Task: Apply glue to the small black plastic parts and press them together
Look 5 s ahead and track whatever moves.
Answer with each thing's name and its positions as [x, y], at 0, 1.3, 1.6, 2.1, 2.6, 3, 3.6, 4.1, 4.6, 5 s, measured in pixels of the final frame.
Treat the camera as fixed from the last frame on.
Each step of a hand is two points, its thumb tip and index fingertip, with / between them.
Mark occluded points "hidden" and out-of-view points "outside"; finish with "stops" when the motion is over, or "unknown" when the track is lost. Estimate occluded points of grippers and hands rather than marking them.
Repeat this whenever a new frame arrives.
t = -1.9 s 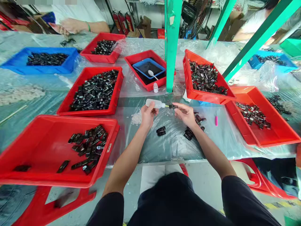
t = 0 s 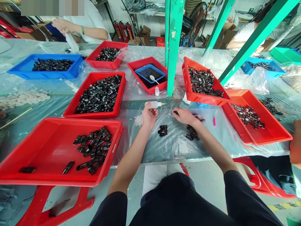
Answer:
white plastic glue bottle: [154, 105] [158, 106] [158, 106] stops
left hand: [150, 100]/[153, 106] [156, 102]/[157, 108] [156, 102]/[159, 108] [160, 103]/[160, 109] [161, 104]/[162, 109] stops
right hand: [174, 113]/[173, 113] [177, 110]/[174, 108] [177, 110]/[174, 108] [177, 110]/[173, 108] [178, 109]/[173, 109] [178, 109]/[173, 108] [178, 108]/[173, 109] [178, 107]/[172, 108] [178, 109]/[173, 105] [178, 109]/[173, 105]

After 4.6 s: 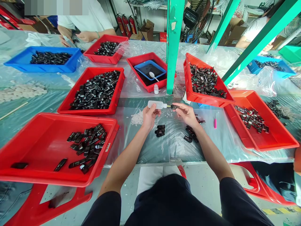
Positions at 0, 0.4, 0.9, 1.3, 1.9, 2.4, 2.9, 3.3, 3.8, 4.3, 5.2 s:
white plastic glue bottle: [157, 105] [157, 105] [157, 105] [158, 106] [151, 104] [149, 103] [149, 102] [148, 101] [150, 103] [151, 104] [154, 104]
small black plastic part: [174, 107] [175, 107] [175, 108] [176, 108] [177, 105] [161, 126] stops
small black plastic part: hidden hidden hidden hidden hidden hidden [188, 137] [177, 118] [176, 111] [178, 108] [174, 106]
left hand: [156, 103]/[159, 106] [157, 104]/[159, 107] [157, 104]/[160, 107] [157, 104]/[159, 108] [148, 99]/[152, 104] [145, 98]/[149, 104] [145, 97]/[149, 104] [144, 98]/[147, 104] [146, 99]/[149, 104] [148, 99]/[151, 104] [152, 101]/[154, 108]
right hand: [175, 109]/[172, 104] [176, 109]/[172, 105] [176, 109]/[172, 106] [176, 109]/[172, 106] [176, 108]/[174, 104] [163, 123]/[163, 121] [188, 141]/[191, 136] [176, 120]/[176, 119] [172, 110]/[172, 112] [177, 107]/[174, 104] [176, 107]/[172, 104]

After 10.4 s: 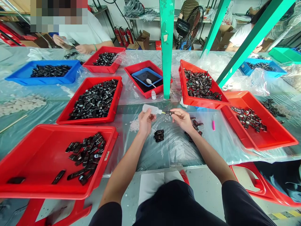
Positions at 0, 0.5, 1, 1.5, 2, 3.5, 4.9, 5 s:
white plastic glue bottle: [151, 110] [151, 110] [151, 110] [152, 110] [152, 110] [146, 108] stops
small black plastic part: [169, 113] [168, 114] [169, 114] [169, 115] [169, 114] [162, 125] [159, 128] [159, 128]
left hand: [151, 108]/[153, 111] [151, 108]/[152, 113] [151, 108]/[153, 113] [151, 108]/[153, 112] [152, 109]/[153, 112] [141, 104]/[146, 109] stops
right hand: [171, 115]/[170, 112] [169, 117]/[168, 114] [170, 116]/[167, 114] [170, 116]/[168, 115] [170, 116]/[168, 115] [162, 126]/[162, 125] [181, 120]/[179, 117] [176, 118]/[175, 117]

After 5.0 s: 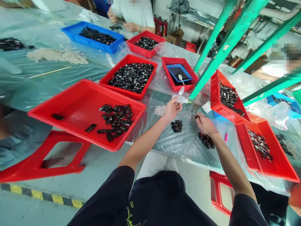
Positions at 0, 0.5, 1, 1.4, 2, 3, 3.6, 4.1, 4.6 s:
white plastic glue bottle: [180, 99] [179, 99] [178, 99] [180, 101] [182, 101] [185, 103] stops
small black plastic part: [197, 117] [190, 116] [195, 113] [196, 112] [195, 112] [196, 113] [195, 113] [196, 113] [198, 111]
left hand: [177, 94]/[178, 101] [177, 95]/[178, 101] [177, 96]/[177, 101] [180, 97]/[180, 102] [184, 100]/[181, 103] [187, 102]/[184, 105] [186, 102]/[182, 105] [187, 102]/[183, 105] [187, 102]/[185, 104]
right hand: [196, 118]/[195, 117] [186, 115]/[188, 117] [190, 110]/[191, 117] [197, 112]/[194, 110] [198, 113]/[194, 111] [198, 113]/[194, 111] [197, 114]/[194, 112] [198, 114]/[195, 112] [198, 113]/[197, 109]

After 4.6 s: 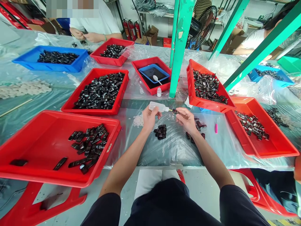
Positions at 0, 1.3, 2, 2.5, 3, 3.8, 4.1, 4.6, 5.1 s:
white plastic glue bottle: [159, 107] [159, 108] [160, 108] [156, 105] [156, 105] [156, 106] [156, 106] [155, 106] [153, 102]
left hand: [159, 106]/[160, 108] [160, 107]/[161, 108] [162, 110]/[160, 110] [156, 107]/[153, 107] [156, 108]/[153, 107] [157, 108]/[154, 108] [157, 108]/[154, 107] [154, 103]/[156, 108] [151, 104]/[154, 103]

